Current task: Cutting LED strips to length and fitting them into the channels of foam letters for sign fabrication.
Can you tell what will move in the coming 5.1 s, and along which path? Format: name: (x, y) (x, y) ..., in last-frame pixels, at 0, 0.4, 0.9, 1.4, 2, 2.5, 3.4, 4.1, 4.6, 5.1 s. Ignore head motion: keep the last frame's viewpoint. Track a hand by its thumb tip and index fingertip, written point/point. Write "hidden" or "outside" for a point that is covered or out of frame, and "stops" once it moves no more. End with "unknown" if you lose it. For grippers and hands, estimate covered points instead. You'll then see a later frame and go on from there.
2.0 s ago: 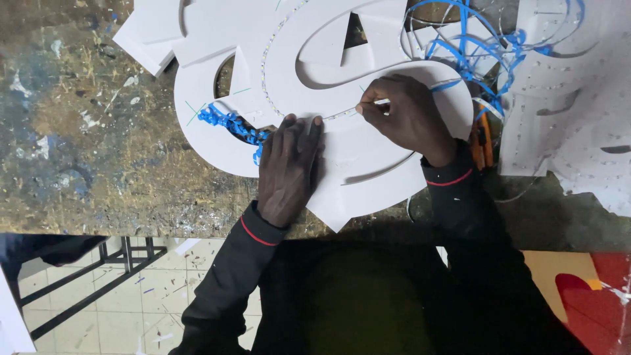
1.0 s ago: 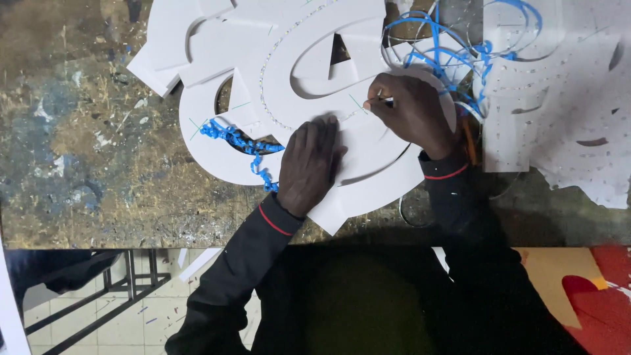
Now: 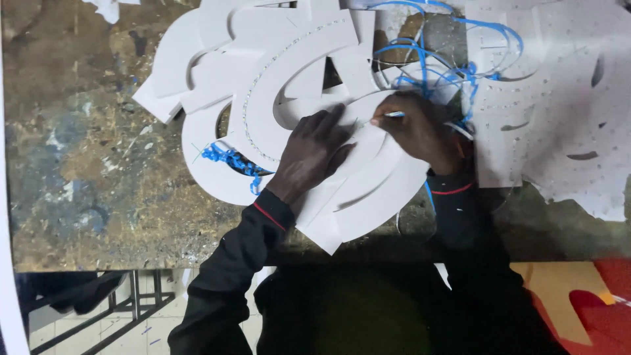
white foam letter S: (315, 141) (277, 162) (284, 157) stops
LED strip with blue backing: (426, 81) (410, 95) (416, 87) (420, 86) (422, 88) (421, 88) (421, 88) (423, 94) (425, 92) (424, 88)
left hand: (354, 148)/(348, 134) (308, 154)/(307, 141) (333, 152)/(325, 131) (331, 147)/(331, 128) (330, 148)/(332, 126) (332, 144)/(327, 130) (332, 149)/(330, 127) (328, 147)/(327, 128) stops
right hand: (369, 119)/(368, 109) (437, 71)/(444, 65) (340, 122)/(334, 124) (343, 121)/(336, 123) (342, 124)/(338, 126) (348, 124)/(338, 125) (348, 124)/(336, 127) (339, 140)/(336, 124) (340, 118)/(337, 119) (340, 115)/(337, 119)

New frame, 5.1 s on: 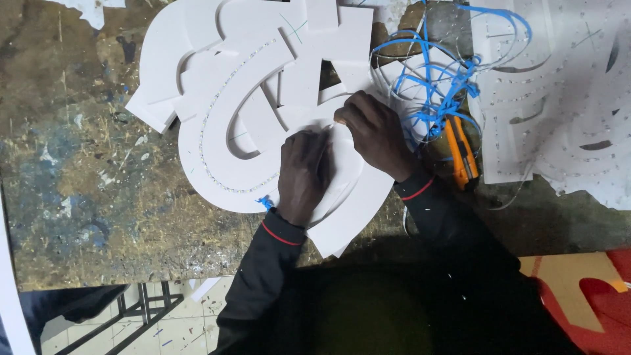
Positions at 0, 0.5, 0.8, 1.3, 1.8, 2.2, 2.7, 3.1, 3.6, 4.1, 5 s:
white foam letter S: (284, 166) (284, 166) (282, 165) (282, 167) (282, 166) (281, 166) (283, 166) (284, 167) (288, 167) (300, 177) (302, 171)
left hand: (330, 147)/(328, 134) (331, 150)/(331, 129) (331, 150)/(331, 128) (336, 148)/(334, 130) (335, 147)/(337, 128) (334, 145)/(339, 128) (334, 152)/(342, 133) (337, 190)/(342, 153) (358, 142)/(356, 103) (337, 138)/(339, 120) (338, 138)/(339, 116)
right hand: (341, 116)/(338, 120) (341, 124)/(342, 127) (342, 135)/(338, 134) (356, 131)/(344, 129) (355, 137)/(344, 134) (362, 134)/(352, 130) (364, 140)/(352, 136) (360, 142)/(356, 128) (377, 124)/(366, 121) (372, 95)/(359, 98) (366, 95)/(352, 98)

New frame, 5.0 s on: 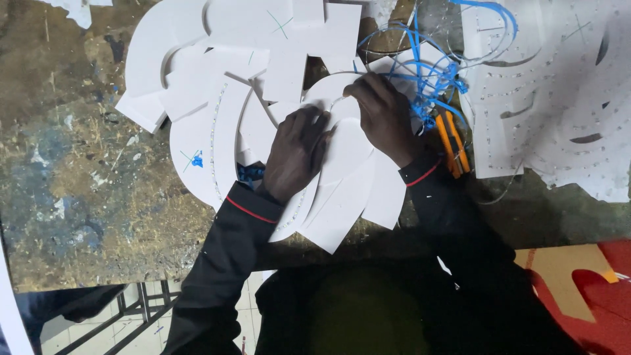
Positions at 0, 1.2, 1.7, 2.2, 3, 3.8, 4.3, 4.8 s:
white foam letter S: (294, 170) (294, 171) (297, 171) (300, 169) (260, 191) (265, 190) stops
LED strip with blue backing: (419, 79) (419, 79) (418, 78) (426, 85) (405, 88) stops
left hand: (329, 136)/(330, 114) (337, 138)/(343, 108) (354, 127)/(350, 102) (340, 119)/(350, 95) (274, 149)/(263, 132) (278, 152)/(282, 130) (284, 150)/(286, 131) (293, 143)/(294, 131)
right hand: (357, 92)/(343, 95) (362, 104)/(350, 103) (373, 120)/(359, 113) (540, 91)/(541, 88) (296, 107)/(287, 109) (304, 123)/(294, 127) (306, 130)/(295, 130) (303, 130)/(298, 128)

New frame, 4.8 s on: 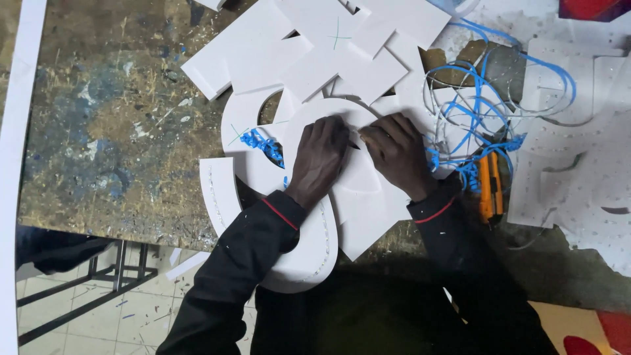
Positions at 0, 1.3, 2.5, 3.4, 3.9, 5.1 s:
white foam letter S: (304, 182) (305, 184) (307, 180) (300, 183) (278, 174) (280, 174)
left hand: (342, 145)/(346, 135) (346, 155)/(355, 134) (355, 151)/(363, 129) (348, 153)/(360, 131) (305, 107)/(307, 100) (328, 124)/(321, 100)
right hand: (364, 134)/(359, 131) (364, 135)/(360, 134) (382, 149)/(369, 142) (375, 146)/(369, 138) (435, 150)/(430, 138) (364, 126)/(357, 121)

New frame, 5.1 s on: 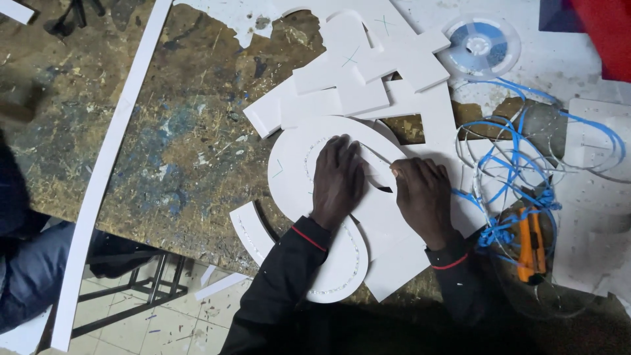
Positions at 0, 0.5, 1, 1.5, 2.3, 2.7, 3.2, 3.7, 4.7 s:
left hand: (363, 166)/(359, 144) (361, 166)/(359, 145) (363, 167)/(364, 147) (366, 168)/(367, 147) (370, 181)/(381, 163) (372, 178)/(382, 163) (380, 189)/(391, 172) (388, 196)/(397, 180) (396, 198)/(403, 183)
right hand: (397, 170)/(391, 166) (392, 178)/(380, 166) (391, 178)/(379, 166) (392, 177)/(381, 167) (393, 179)/(384, 167) (403, 192)/(397, 178) (405, 196)/(399, 179) (410, 198)/(403, 186) (416, 194)/(409, 188)

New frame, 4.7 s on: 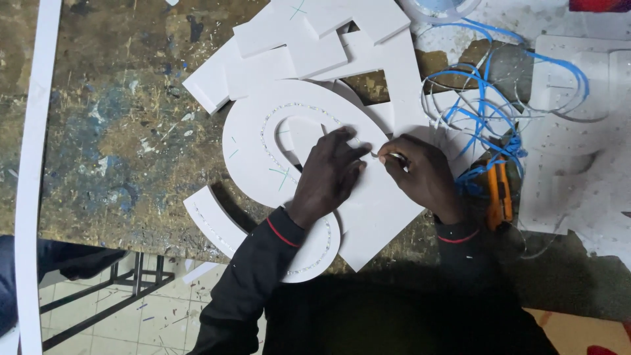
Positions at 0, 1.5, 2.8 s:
left hand: (363, 165)/(370, 148) (374, 151)/(367, 148) (385, 189)/(390, 180)
right hand: (384, 158)/(376, 152) (382, 154)/(384, 143) (397, 172)/(402, 169)

